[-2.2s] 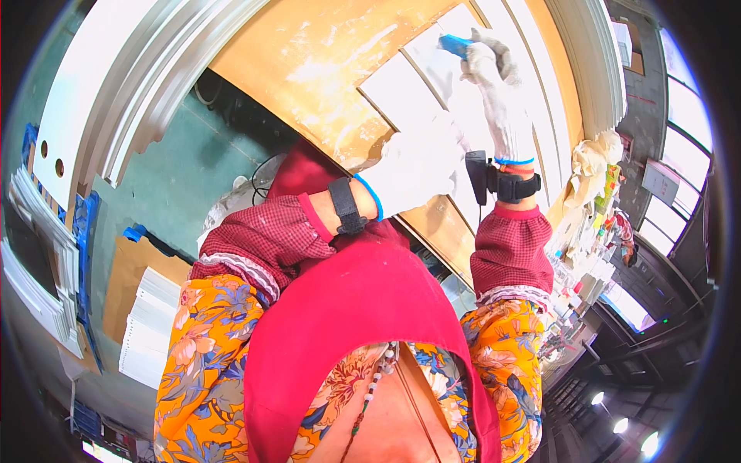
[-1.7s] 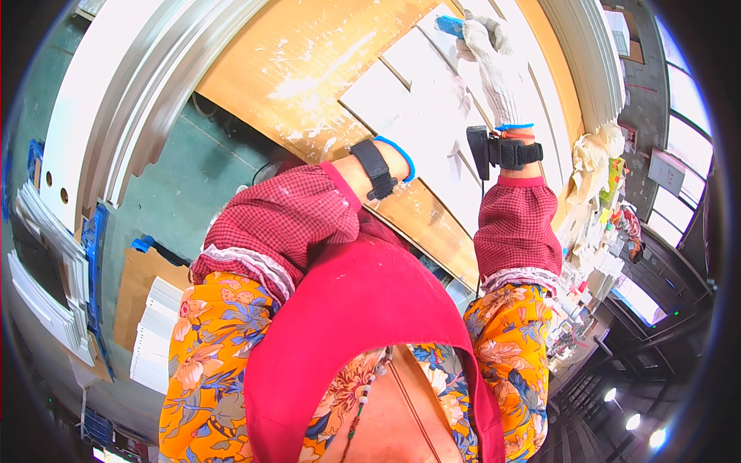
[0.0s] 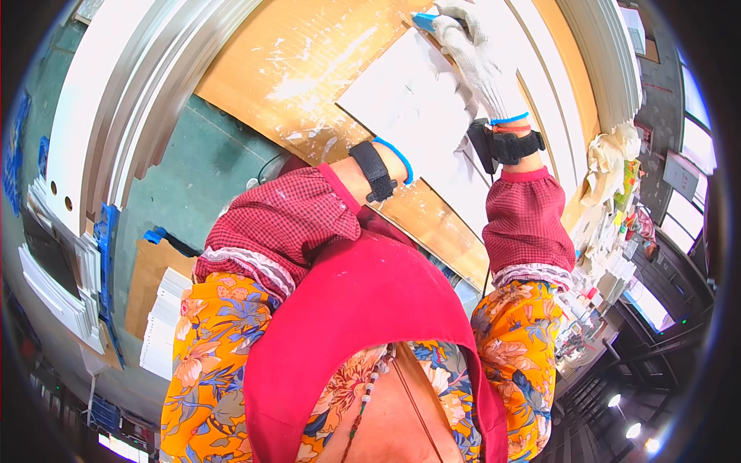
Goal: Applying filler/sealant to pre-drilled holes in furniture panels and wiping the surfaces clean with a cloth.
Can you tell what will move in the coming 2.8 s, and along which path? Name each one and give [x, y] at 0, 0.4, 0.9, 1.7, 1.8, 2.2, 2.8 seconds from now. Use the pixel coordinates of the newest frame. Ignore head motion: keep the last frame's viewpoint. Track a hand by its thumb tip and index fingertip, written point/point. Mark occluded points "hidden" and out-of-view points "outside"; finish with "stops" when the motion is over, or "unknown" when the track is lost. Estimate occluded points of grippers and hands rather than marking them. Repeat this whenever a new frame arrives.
blue utility knife: [428, 22] [428, 19] [429, 23] [443, 12] [437, 14] [428, 5] [432, 4]
left hand: [455, 133]/[460, 114] [459, 133]/[457, 113] [458, 129]/[458, 114] [461, 126]/[473, 96] [457, 125]/[458, 99] [455, 115]/[461, 90] [458, 126]/[462, 100]
right hand: [451, 24]/[443, 15] [449, 19]/[441, 11] [446, 24]/[436, 19] [470, 20]/[463, 13] [460, 19]/[456, 5] [440, 15]/outside [443, 12]/[441, 0]

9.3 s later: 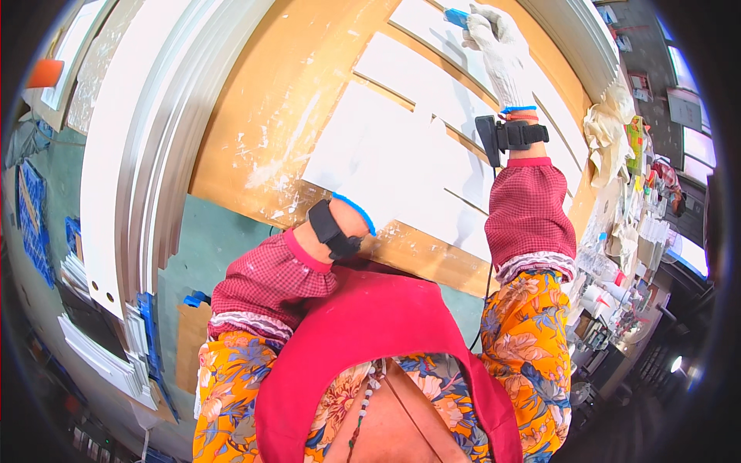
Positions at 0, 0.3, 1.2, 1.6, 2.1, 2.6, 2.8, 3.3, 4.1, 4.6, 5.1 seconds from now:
blue utility knife: [459, 19] [521, 52] [579, 184] [582, 163] [421, 6] outside outside outside [342, 3] outside outside
long white panel: [456, 108] [456, 108] [452, 133] [423, 119] stops
long white panel: [478, 67] [478, 67] [472, 91] [454, 82] [453, 77] [451, 70] [450, 70] [448, 70] [443, 66] [442, 67] [422, 58]
long white panel: [531, 73] [531, 73] [531, 73] [531, 73] [531, 73] [531, 73] [531, 73] [531, 73] [531, 73] [531, 73] [454, 12]
left hand: [399, 198]/[412, 182] [453, 169]/[456, 150] [483, 91]/[482, 73] [475, 98]/[479, 68] [481, 101]/[486, 81] [486, 107]/[487, 88] [496, 109]/[490, 88] [499, 105]/[492, 89] [498, 104]/[495, 88] [489, 95]/[488, 70] [498, 57]/[489, 31]
right hand: [475, 22]/[470, 17] [538, 55]/[530, 51] [581, 188]/[578, 176] [586, 171]/[588, 166] [439, 5]/outside outside outside outside [362, 4]/outside outside outside

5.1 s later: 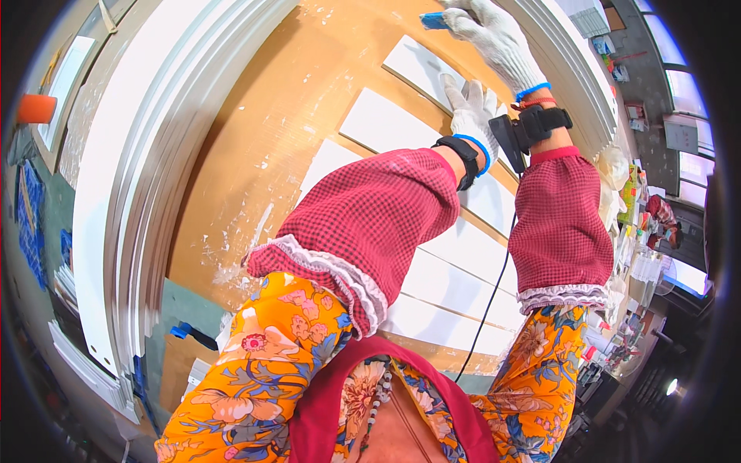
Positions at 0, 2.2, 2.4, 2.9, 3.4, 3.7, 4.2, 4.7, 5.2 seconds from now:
blue utility knife: [435, 21] [422, 25] [417, 26] [417, 28] [391, 54] [388, 54] [536, 148] [592, 209] [561, 224]
long white panel: [469, 102] [469, 105] [464, 102] [467, 103] [466, 105] [463, 104] [467, 107] [492, 134] [492, 134]
left hand: [507, 139]/[500, 106] [495, 141]/[498, 116] [492, 141]/[495, 115] [495, 149]/[497, 123] [502, 146]/[498, 134] [500, 143]/[497, 130] [498, 141]/[499, 120] [472, 141]/[483, 102] [446, 122]/[458, 83]
right hand: [455, 13]/[449, 11] [438, 17]/[433, 17] [433, 21]/[430, 20] [430, 20]/[427, 20] [407, 41]/[398, 41] [404, 40]/[396, 39] [444, 16]/[434, 10] [601, 212]/[598, 208] [568, 230]/[565, 227]

